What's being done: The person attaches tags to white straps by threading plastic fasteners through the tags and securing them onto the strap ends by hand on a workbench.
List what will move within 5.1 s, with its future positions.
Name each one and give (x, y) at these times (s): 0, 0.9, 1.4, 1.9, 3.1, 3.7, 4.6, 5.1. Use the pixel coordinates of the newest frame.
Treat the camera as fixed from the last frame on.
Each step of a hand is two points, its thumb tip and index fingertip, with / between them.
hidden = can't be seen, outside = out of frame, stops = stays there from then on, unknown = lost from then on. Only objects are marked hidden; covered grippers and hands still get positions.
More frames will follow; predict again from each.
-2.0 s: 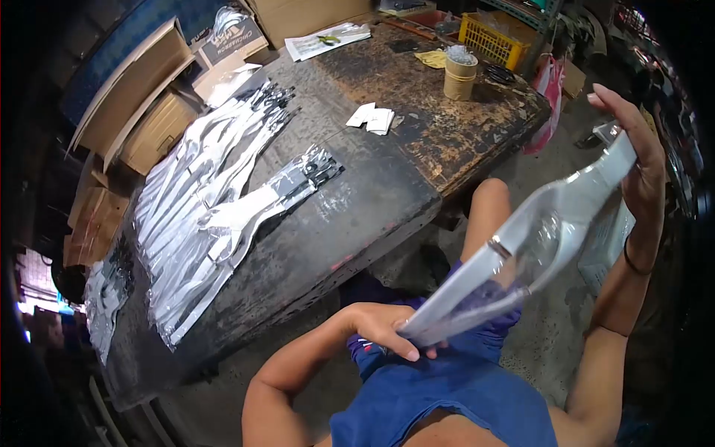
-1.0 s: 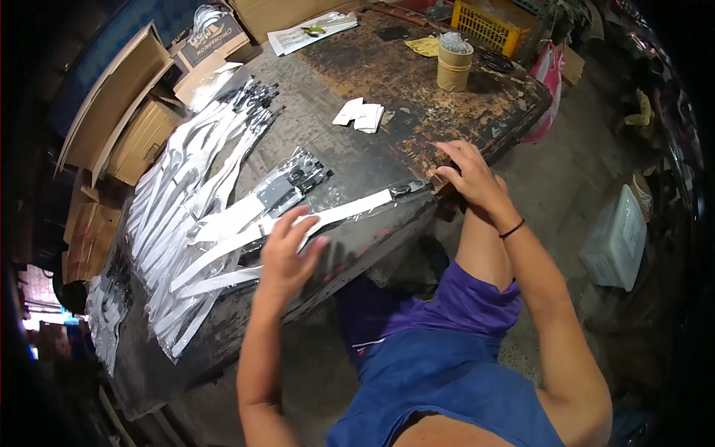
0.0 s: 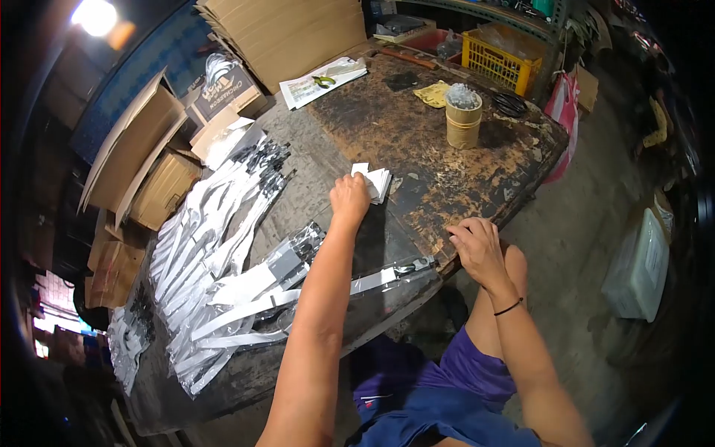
grey and white card tag: (360, 170) (363, 178) (368, 158) hidden (361, 333) (403, 344) (411, 385) (403, 374)
thin plastic loop fastener: hidden hidden hidden (476, 69) (420, 339) (411, 324) (420, 371) (427, 363)
left hand: (362, 185)/(357, 180) (354, 179)/(360, 172) (363, 166)/(357, 163) (359, 160)/(352, 155) (385, 327)/(383, 317) (412, 345)/(403, 322) (417, 392)/(429, 349) (425, 369)/(425, 359)
right hand: (455, 239)/(452, 229) (462, 226)/(461, 219) (461, 110)/(466, 105) (485, 68)/(490, 69) (429, 347)/(424, 345) (418, 324)/(417, 321) (441, 375)/(414, 360) (443, 369)/(415, 350)

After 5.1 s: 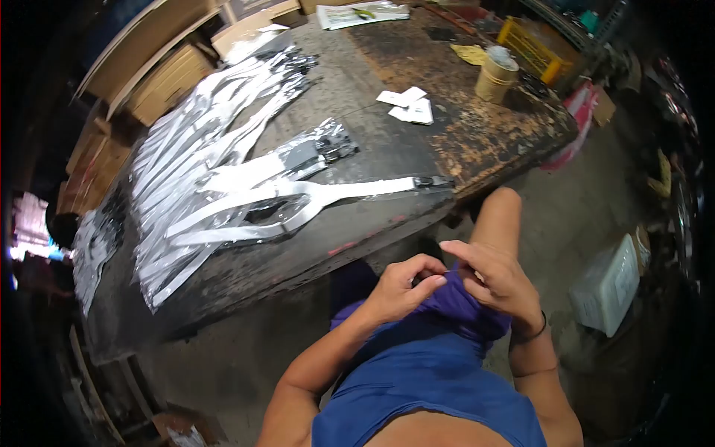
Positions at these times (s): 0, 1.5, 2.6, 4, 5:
grey and white card tag: (423, 278) hidden hidden hidden (400, 207)
left hand: (441, 281)/(441, 271) (390, 194)/(383, 176) (388, 187)/(396, 155) (415, 176)/(412, 160) (415, 191)/(413, 181)
right hand: (467, 276)/(449, 243) (458, 163)/(458, 167) (401, 176)/(402, 177) (409, 180)/(404, 179) (431, 178)/(431, 176)

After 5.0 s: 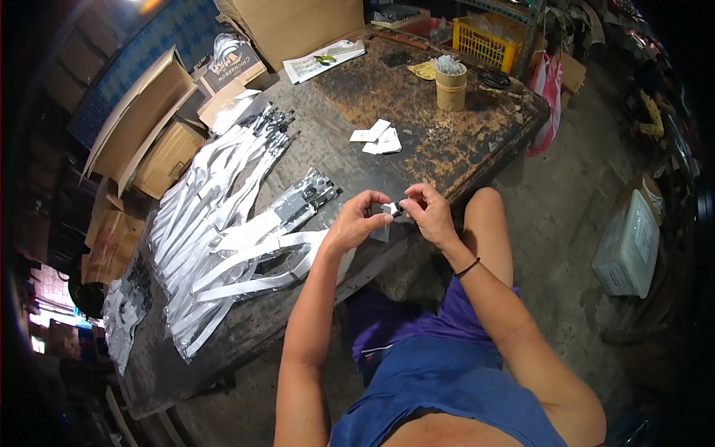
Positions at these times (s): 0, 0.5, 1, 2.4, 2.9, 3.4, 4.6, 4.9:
grey and white card tag: (381, 232) (385, 228) (388, 235) (389, 236) (413, 204) (409, 201) (394, 210) (381, 218)
left hand: (391, 215)/(388, 207) (388, 209)/(387, 206) (399, 215)/(390, 213) (398, 214)/(390, 211) (380, 208)/(377, 201) (378, 206)/(372, 208) (378, 231)/(364, 208) (380, 233)/(365, 208)
right hand: (404, 200)/(405, 198) (407, 208)/(398, 201) (406, 212)/(398, 194) (407, 223)/(394, 200) (423, 207)/(424, 195) (422, 203)/(419, 192) (407, 201)/(405, 194) (393, 208)/(395, 201)

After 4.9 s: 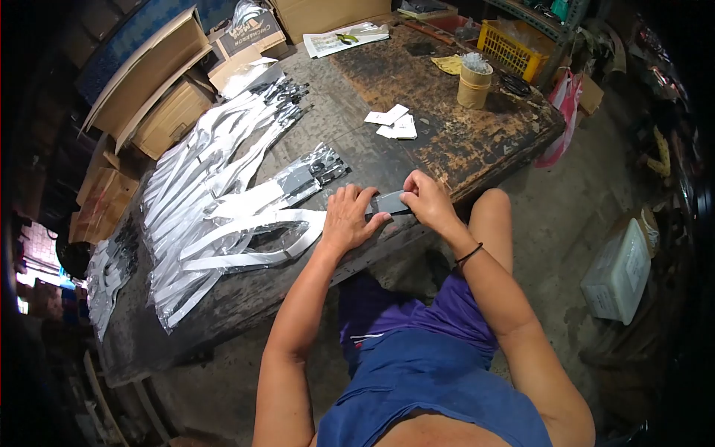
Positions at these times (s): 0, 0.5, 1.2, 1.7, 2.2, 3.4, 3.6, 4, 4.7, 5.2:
left hand: (387, 218)/(375, 190) (400, 213)/(390, 187) (400, 211)/(389, 188) (401, 216)/(384, 190) (399, 217)/(381, 193) (393, 211)/(382, 184) (393, 211)/(382, 188) (394, 212)/(382, 189) (393, 207)/(384, 187) (386, 188)/(384, 187)
right hand: (403, 195)/(406, 188) (422, 195)/(417, 190) (419, 200)/(410, 187) (408, 198)/(401, 190) (401, 195)/(398, 193) (423, 181)/(424, 175) (402, 204)/(410, 190) (412, 196)/(408, 191) stops

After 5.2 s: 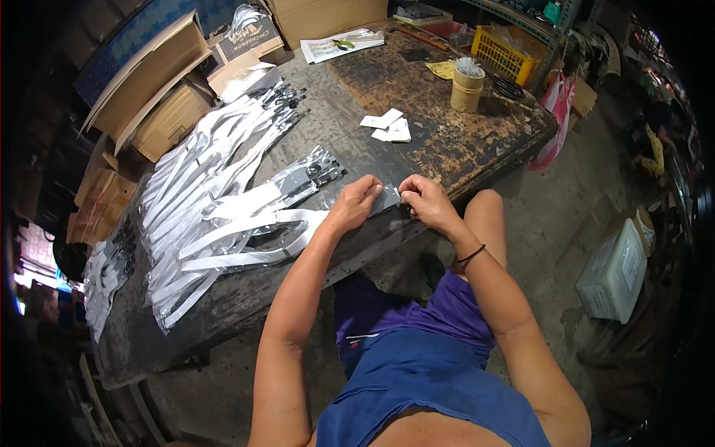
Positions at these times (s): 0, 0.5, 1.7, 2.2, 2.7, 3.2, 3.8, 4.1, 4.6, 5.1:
left hand: (381, 189)/(379, 188) (385, 187)/(382, 185) (390, 182)/(386, 181) (380, 208)/(370, 184) (373, 219)/(359, 187) (372, 220)/(358, 193) (390, 216)/(382, 188) (386, 218)/(376, 187) (370, 222)/(353, 189) (369, 218)/(353, 195)
right hand: (404, 194)/(399, 194) (400, 197)/(397, 192) (399, 193)/(400, 190) (396, 193)/(400, 195) (396, 189)/(402, 193) (397, 190)/(400, 195) (399, 191)/(404, 190) (397, 188)/(403, 188) (404, 181)/(407, 184) (409, 180)/(415, 182)

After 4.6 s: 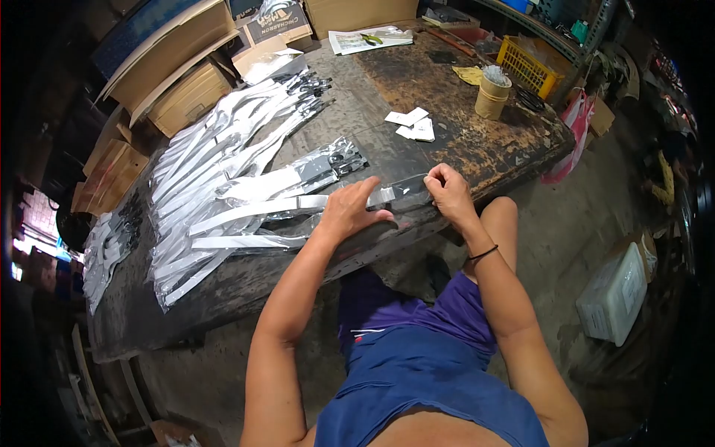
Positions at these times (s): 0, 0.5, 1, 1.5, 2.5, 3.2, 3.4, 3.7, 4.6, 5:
white Y-shaped strap in clear sleeve: (308, 215) (309, 215) (315, 215) (318, 215) (319, 217) (322, 220) (323, 220) (326, 215) (310, 226) (310, 227)
left hand: (389, 216)/(375, 182) (389, 212)/(375, 187) (390, 184)/(385, 185) (396, 187)/(388, 183) (406, 199)/(398, 175) (425, 210)/(410, 185) (427, 209)/(414, 183) (419, 198)/(416, 175) (414, 189)/(415, 190) (414, 195)/(413, 193)
right hand: (427, 179)/(429, 182) (432, 178)/(437, 181) (427, 181)/(431, 185) (426, 177)/(431, 179) (431, 186)/(429, 181) (448, 190)/(443, 183) (446, 189)/(441, 182) (445, 184)/(441, 177) (434, 179)/(432, 169) (428, 179)/(423, 171)

